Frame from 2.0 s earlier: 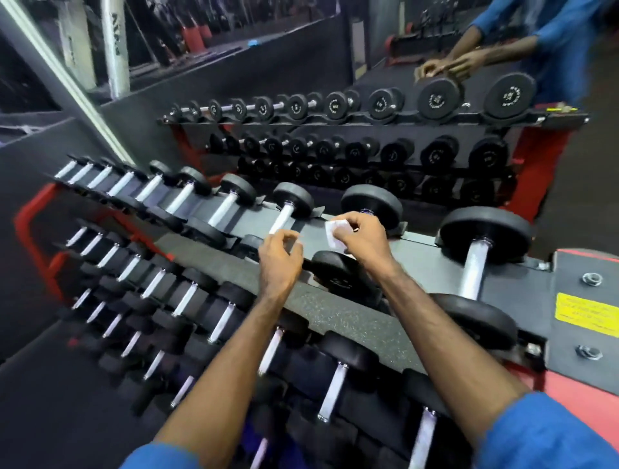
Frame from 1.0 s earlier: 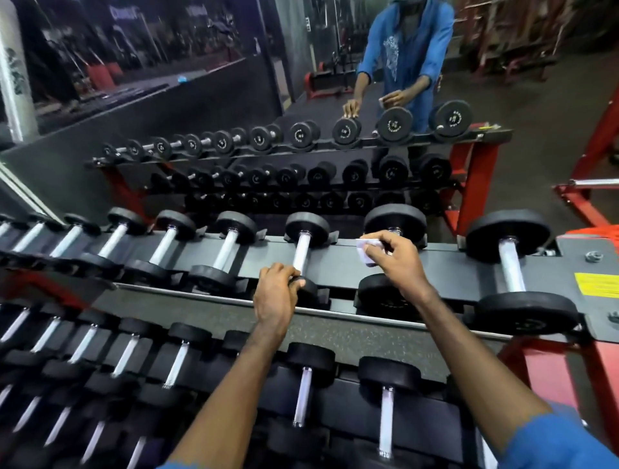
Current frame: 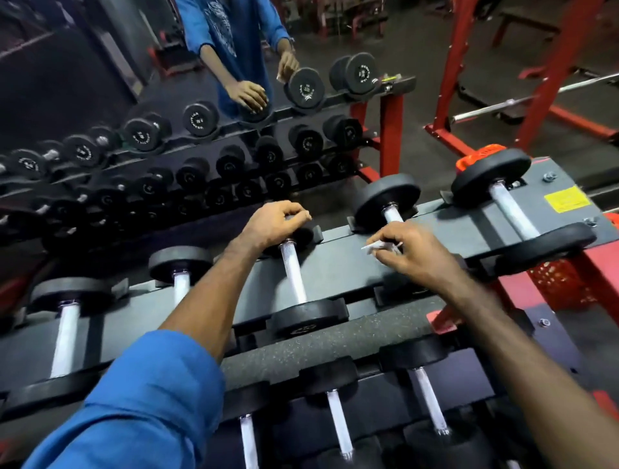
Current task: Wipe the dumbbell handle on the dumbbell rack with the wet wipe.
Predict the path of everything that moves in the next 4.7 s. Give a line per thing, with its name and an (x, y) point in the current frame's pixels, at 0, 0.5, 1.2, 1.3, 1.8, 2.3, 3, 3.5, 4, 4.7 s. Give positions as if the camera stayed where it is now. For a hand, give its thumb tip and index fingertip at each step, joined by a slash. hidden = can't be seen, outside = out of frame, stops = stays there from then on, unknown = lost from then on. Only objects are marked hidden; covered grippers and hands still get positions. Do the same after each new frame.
white wet wipe: (379, 247) (305, 270) (298, 258) (299, 269) (302, 288) (304, 280) (307, 287) (295, 276) (285, 260) (285, 269)
left hand: (309, 216)/(307, 224) (308, 211)/(315, 217) stops
right hand: (375, 252)/(371, 248) (309, 280)/(310, 286) (300, 259)/(294, 258) (303, 267)/(300, 271) (304, 284)/(304, 286) (307, 281)/(303, 287) (312, 290)/(302, 294) (305, 280)/(292, 278) (299, 268)/(287, 262) (282, 263)/(285, 265)

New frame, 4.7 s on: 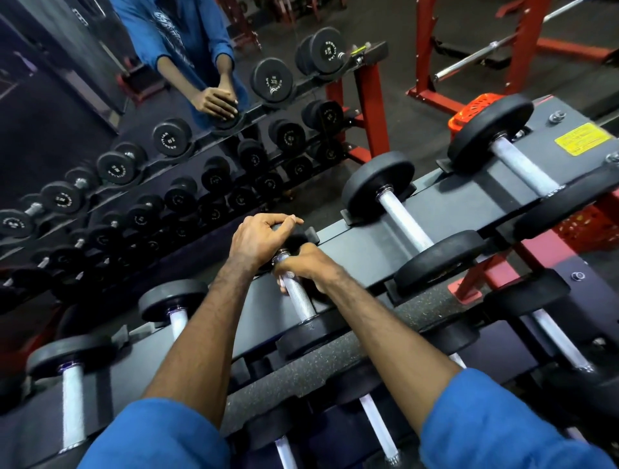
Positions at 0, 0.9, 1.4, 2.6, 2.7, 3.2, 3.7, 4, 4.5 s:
white wet wipe: (283, 282) (291, 285) (284, 280) (283, 299) (289, 313) (273, 287) (276, 290) (305, 265) (297, 275)
left hand: (292, 216)/(302, 216) (291, 216)/(301, 220) (290, 216)/(300, 219) (290, 214)/(296, 217) (289, 214)/(295, 216) (289, 214)/(292, 218) (286, 216)/(285, 229) (286, 216)/(287, 227) (291, 213)/(292, 216)
right hand: (278, 278)/(283, 278) (296, 286)/(302, 278) (284, 277)/(296, 267) (307, 292)/(288, 294) (309, 299)/(292, 303) (292, 273)/(273, 278) (286, 283)/(277, 288) (310, 265)/(301, 265) (264, 286)/(275, 282)

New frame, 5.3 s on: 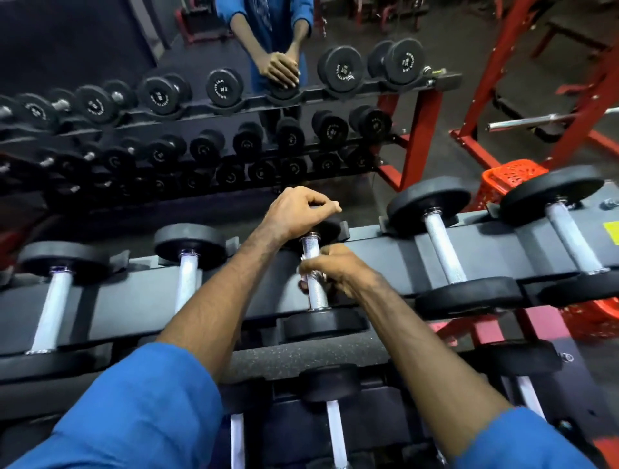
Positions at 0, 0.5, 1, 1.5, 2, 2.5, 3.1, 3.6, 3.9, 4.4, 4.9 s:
white wet wipe: (305, 272) (319, 262) (313, 268) (220, 272) (181, 286) (186, 271) (191, 298) (194, 301) (183, 302) (174, 287) (187, 279)
left hand: (338, 203)/(340, 207) (340, 204)/(339, 208) (346, 211)/(343, 205) (203, 228)/(208, 227) (209, 224)/(220, 226) (209, 224)/(219, 224) (210, 220)/(218, 224) (203, 222)/(216, 226) (195, 224)/(217, 227) stops
right hand: (300, 276)/(306, 269) (323, 268)/(322, 264) (315, 270)/(324, 265) (221, 282)/(232, 272) (178, 296)/(191, 295) (190, 277)/(188, 272) (197, 309)/(183, 304) (197, 298)/(190, 298) (176, 297)/(188, 291) (163, 288)/(179, 285) (197, 285)/(191, 279)

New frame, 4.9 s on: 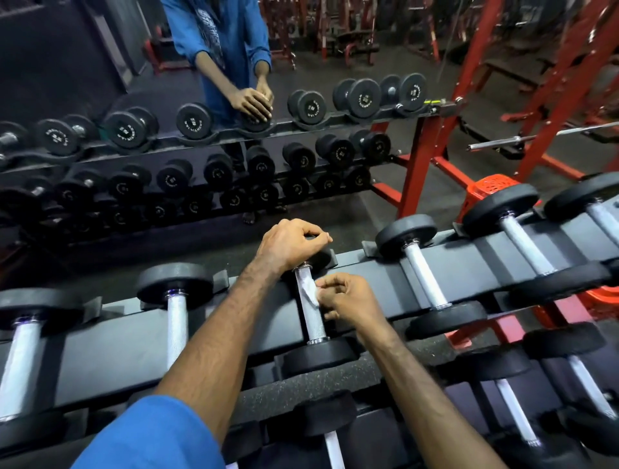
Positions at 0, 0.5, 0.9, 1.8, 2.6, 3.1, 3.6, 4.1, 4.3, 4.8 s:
white wet wipe: (310, 290) (309, 294) (299, 293) (309, 319) (303, 305) (306, 309) (305, 300) (321, 304) (342, 296) (249, 327)
left hand: (328, 232)/(331, 234) (327, 234)/(332, 235) (328, 234)/(331, 236) (326, 233)/(330, 236) (326, 233)/(328, 236) (326, 233)/(327, 236) (325, 233)/(327, 236) (327, 232)/(323, 233) (326, 232)/(324, 231) (201, 273)/(201, 255)
right hand: (321, 295)/(316, 289) (317, 300)/(319, 298) (300, 293)/(296, 290) (298, 315)/(303, 317) (305, 313)/(311, 308) (311, 315)/(321, 308) (310, 305)/(319, 297) (321, 311)/(329, 301) (340, 303)/(349, 296) (245, 334)/(256, 323)

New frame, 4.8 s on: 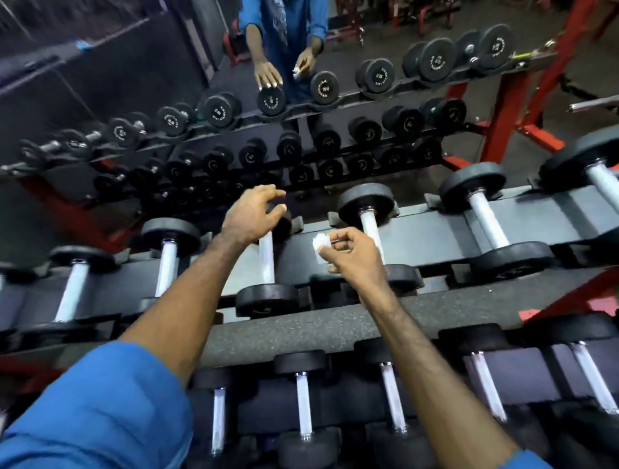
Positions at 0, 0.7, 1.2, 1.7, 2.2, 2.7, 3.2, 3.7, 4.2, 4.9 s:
white wet wipe: (321, 246) (268, 252) (266, 243) (275, 259) (270, 253) (266, 240) (258, 248) (258, 272) (255, 246) (254, 248)
left hand: (284, 208)/(283, 196) (284, 206)/(290, 205) stops
right hand: (318, 250)/(327, 244) (263, 248)/(265, 253) (270, 252)/(262, 245) (280, 266)/(268, 259) (270, 256)/(270, 254) (266, 244)/(268, 241) (257, 257)/(271, 251) (256, 279)/(271, 273) (253, 252)/(264, 241) (254, 247)/(262, 241)

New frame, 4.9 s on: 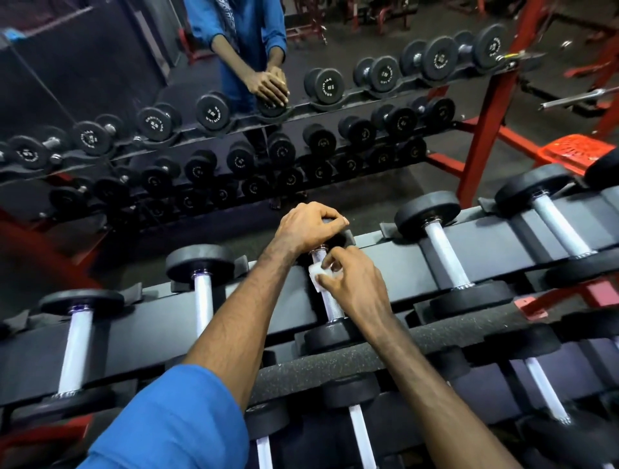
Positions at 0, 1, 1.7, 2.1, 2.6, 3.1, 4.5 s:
white wet wipe: (319, 276) (325, 282) (319, 268) (320, 267) (322, 296) (328, 300) (337, 273)
right hand: (318, 274)/(327, 266) (336, 283)/(324, 280) (312, 271)/(311, 272) (309, 266)/(309, 265) (315, 300)/(324, 289) (316, 311)/(331, 286) (339, 284)/(331, 277)

